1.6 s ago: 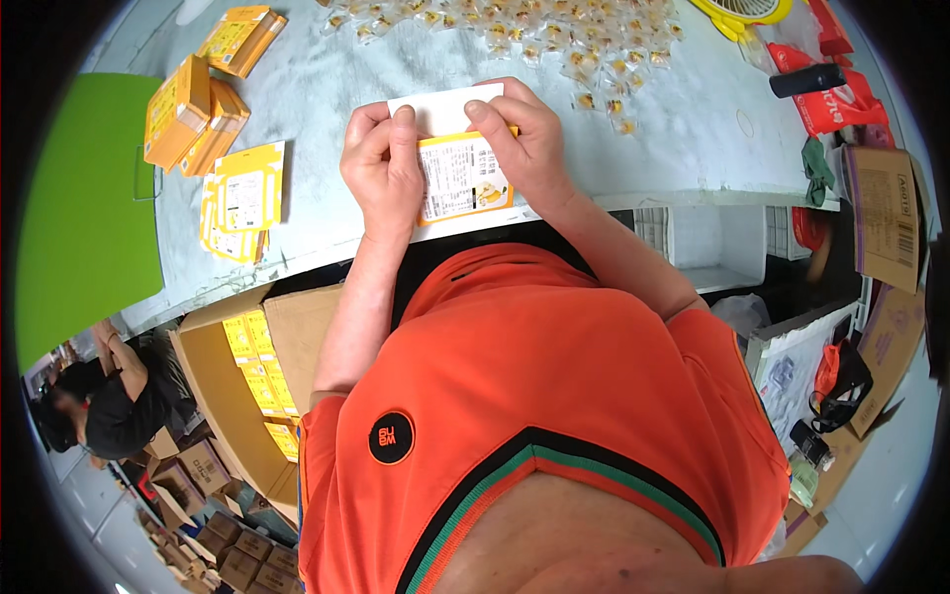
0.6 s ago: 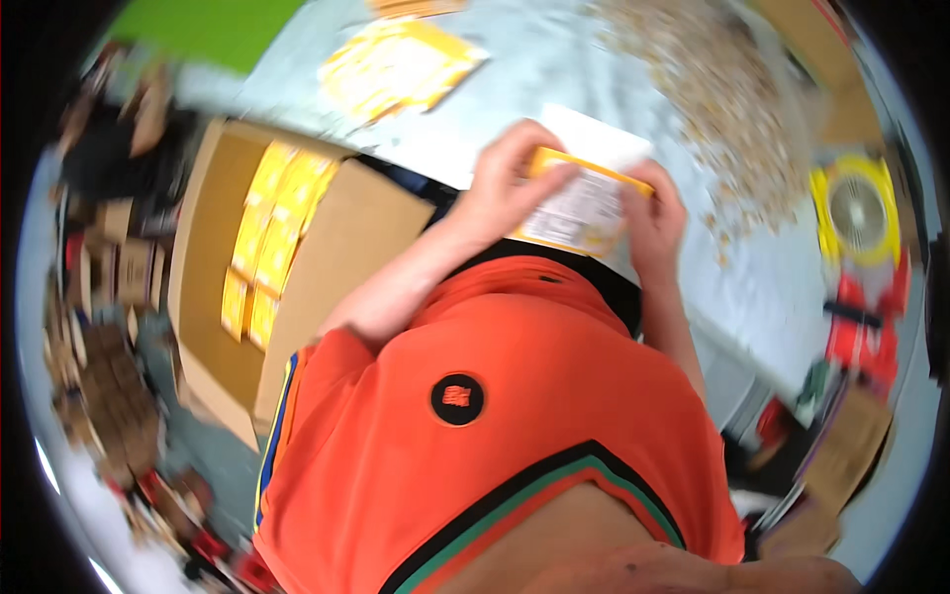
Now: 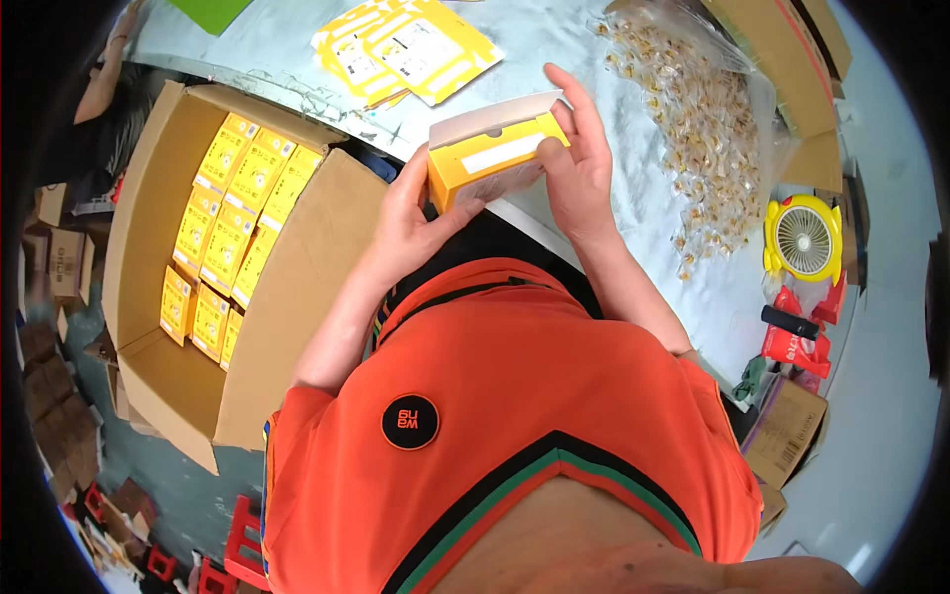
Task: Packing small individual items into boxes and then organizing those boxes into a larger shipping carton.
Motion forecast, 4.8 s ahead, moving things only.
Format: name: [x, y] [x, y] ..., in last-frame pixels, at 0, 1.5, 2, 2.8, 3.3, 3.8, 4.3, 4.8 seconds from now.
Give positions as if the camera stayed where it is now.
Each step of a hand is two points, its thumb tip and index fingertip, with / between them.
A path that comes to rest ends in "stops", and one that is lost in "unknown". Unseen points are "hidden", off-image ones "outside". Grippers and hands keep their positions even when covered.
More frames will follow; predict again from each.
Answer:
yellow printed product box: [496, 154] [196, 220] [188, 233] stops
yellow printed product box: [433, 49] [433, 49] [423, 49] [470, 84] [577, 164] [631, 218] [614, 230] [604, 220]
left hand: [480, 212]/[461, 138] [208, 248]/[172, 222] [227, 221]/[213, 201] [444, 106]/[442, 100] [560, 171]/[564, 162] [617, 225]/[617, 193] [579, 218]/[609, 209] [562, 212]/[594, 189]
right hand: [538, 136]/[547, 70] [472, 138]/[467, 119] [449, 106]/[465, 50] [524, 106]/[529, 73] [606, 159]/[626, 137] [667, 212]/[678, 209] [660, 220]/[672, 209] [656, 233]/[677, 204]

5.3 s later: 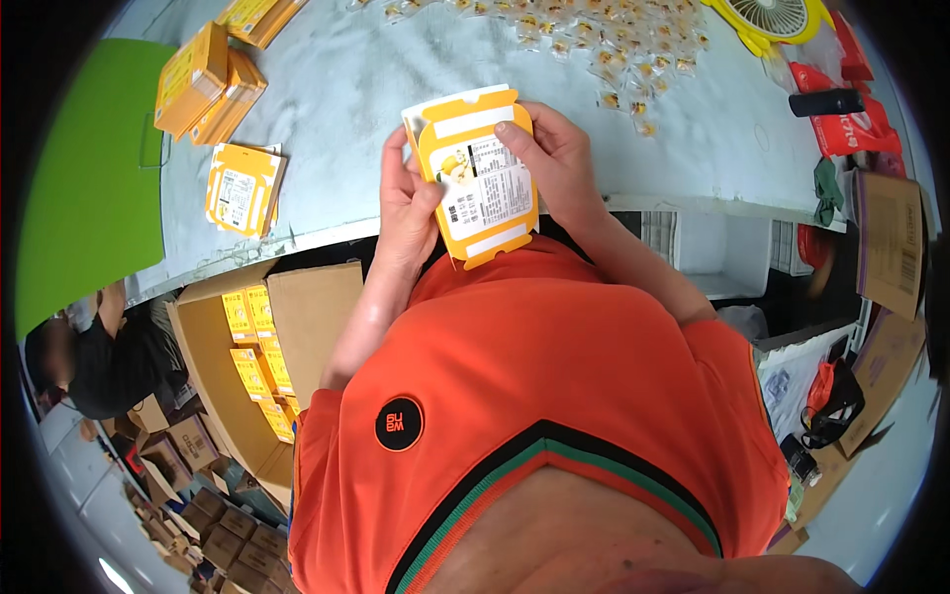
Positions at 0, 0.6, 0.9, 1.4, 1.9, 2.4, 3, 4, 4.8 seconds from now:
yellow printed product box: [475, 178] [466, 181] [470, 177] [445, 142] [426, 140] [432, 137] [385, 160] [384, 154] [371, 157]
bunch of clear-wrapped yellow candies: hidden hidden hidden hidden hidden [636, 97] [499, 106] [489, 108] [454, 133]
left hand: [449, 180]/[420, 119] [419, 152]/[423, 144] [422, 127]/[437, 129] [437, 142]/[393, 111] [397, 172]/[349, 159] [442, 183]/[450, 100] [389, 206]/[387, 114] [389, 196]/[379, 113] [378, 195]/[367, 116]
right hand: [500, 131]/[494, 118] [484, 124]/[484, 121] [480, 113]/[480, 125] [497, 144]/[493, 100] [467, 94]/[457, 72] [614, 118]/[631, 92] [588, 103]/[583, 89] [474, 119]/[472, 84] [526, 66]/[511, 43]

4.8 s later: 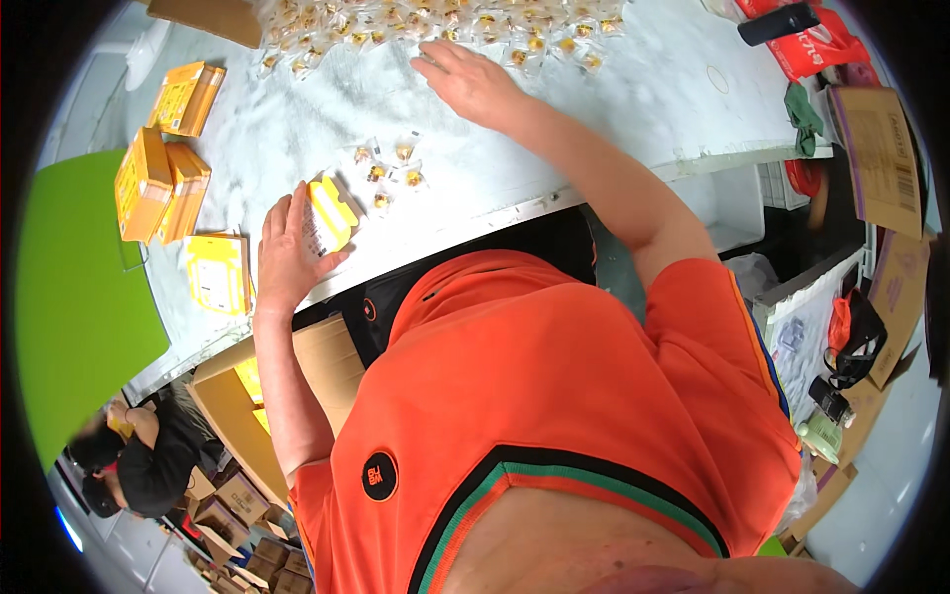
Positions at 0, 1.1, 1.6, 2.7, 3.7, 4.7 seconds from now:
yellow printed product box: [318, 220] [319, 221] [321, 220] [339, 175] [371, 162] [374, 202]
bunch of clear-wrapped yellow candies: [386, 171] [386, 171] [386, 171] [361, 135] hidden hidden
bunch of clear-wrapped yellow candies: [442, 52] [461, 119] [469, 131] [371, 145] hidden hidden
left hand: [335, 253]/[301, 184] [339, 255]/[303, 187] [338, 254]/[305, 186] [393, 194]/[309, 131] [370, 154]/[312, 129] [335, 160]/[325, 140]
right hand: [440, 81]/[417, 63] [453, 136]/[448, 97] [501, 154]/[503, 95] [370, 149]/[334, 113] [418, 91]/[416, 83] [397, 132]/[390, 119]

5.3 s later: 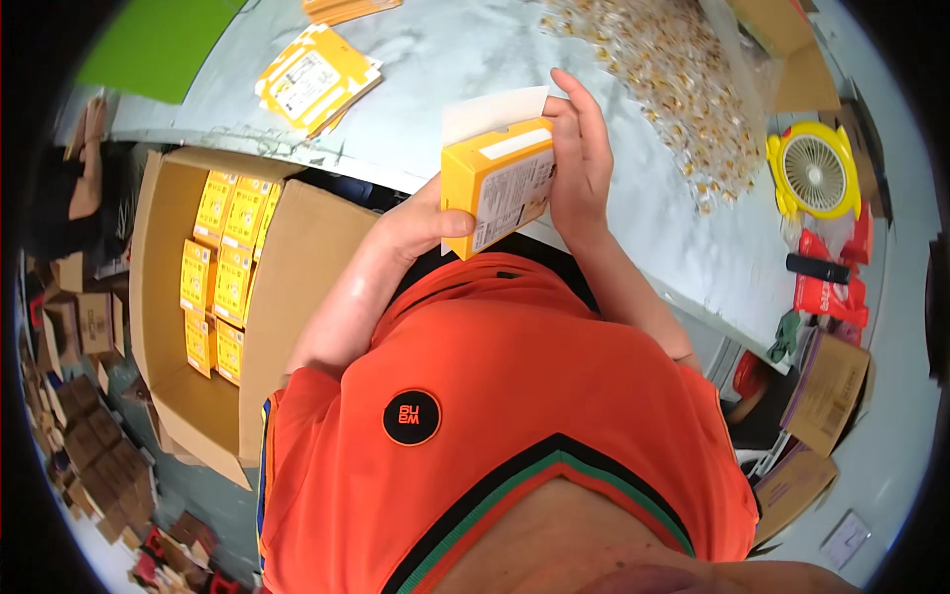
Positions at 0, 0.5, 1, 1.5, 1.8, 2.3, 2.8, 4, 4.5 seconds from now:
yellow printed product box: [497, 178] [189, 304] [225, 338] [229, 340] [221, 350] stops
yellow printed product box: [315, 80] [315, 80] [315, 80] [315, 80] [315, 80] [316, 86] [323, 81] [566, 163] [574, 203]
left hand: [475, 222]/[508, 147] [216, 311]/[186, 284] [254, 359]/[211, 341] [243, 354]/[213, 339] [251, 211]/[234, 189] [331, 123]/[299, 113] [323, 131]/[290, 120] [544, 174]/[551, 150] [549, 214]/[585, 166]
right hand: [568, 117]/[558, 77] [470, 141]/[461, 133] [469, 133]/[461, 130] [467, 139]/[460, 135] [391, 94]/[384, 81] [347, 82]/[360, 50] [379, 83]/[380, 48] [601, 163]/[605, 152] [607, 174]/[614, 167]

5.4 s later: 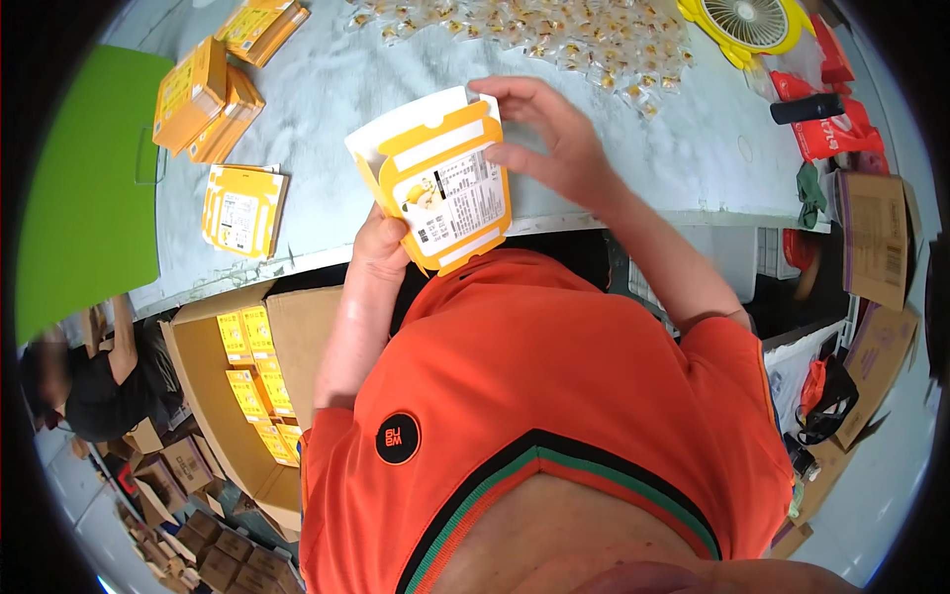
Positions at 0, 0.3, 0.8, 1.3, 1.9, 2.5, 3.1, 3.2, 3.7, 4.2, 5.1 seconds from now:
yellow printed product box: [439, 186] [435, 190] [458, 186] [460, 191] [453, 181] [437, 154] [390, 132] [393, 134] [381, 152] [381, 158] [378, 163]
bunch of clear-wrapped yellow candies: hidden hidden hidden hidden hidden hidden [541, 97] [529, 112] [514, 112] [508, 126] [518, 124]
left hand: [394, 225]/[431, 160] [373, 236]/[429, 158] [420, 179]/[382, 136] [409, 159]/[414, 152] [417, 160]/[402, 143] [434, 178]/[348, 151] [404, 159]/[377, 86] [398, 163]/[381, 91] [383, 190]/[373, 113] [379, 195]/[370, 119] [371, 207]/[373, 125]
right hand: [490, 150]/[479, 89] [471, 159]/[468, 112] [488, 134]/[482, 135] [484, 127]/[475, 128] [476, 157]/[473, 126] [549, 154]/[541, 126] [541, 129]/[549, 97] [563, 124]/[573, 98] [514, 102]/[513, 76] [538, 100]/[535, 78] [565, 109]/[548, 86]

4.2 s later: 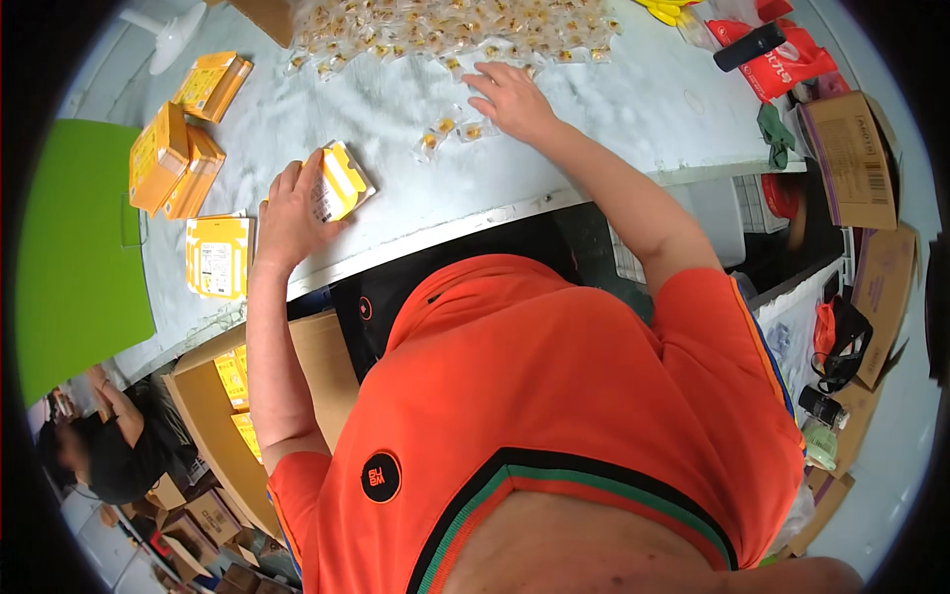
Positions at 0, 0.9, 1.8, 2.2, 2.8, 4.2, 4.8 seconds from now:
yellow printed product box: [332, 186] [330, 191] [327, 194] [330, 194] [309, 212] [305, 222] [304, 223]
bunch of clear-wrapped yellow candies: [451, 132] [457, 127] [446, 128] [445, 127] [388, 171] stops
left hand: [338, 221]/[316, 151] [331, 233]/[318, 156] [328, 235]/[312, 159] [330, 233]/[313, 157] [313, 254]/[291, 177] [306, 260]/[288, 186] [305, 263]/[285, 187]
right hand: [475, 101]/[467, 80] [500, 103]/[477, 84] [498, 123]/[485, 113] [454, 105]/[445, 83] [424, 143]/[413, 115] [587, 109]/[584, 94] [586, 120]/[584, 101]

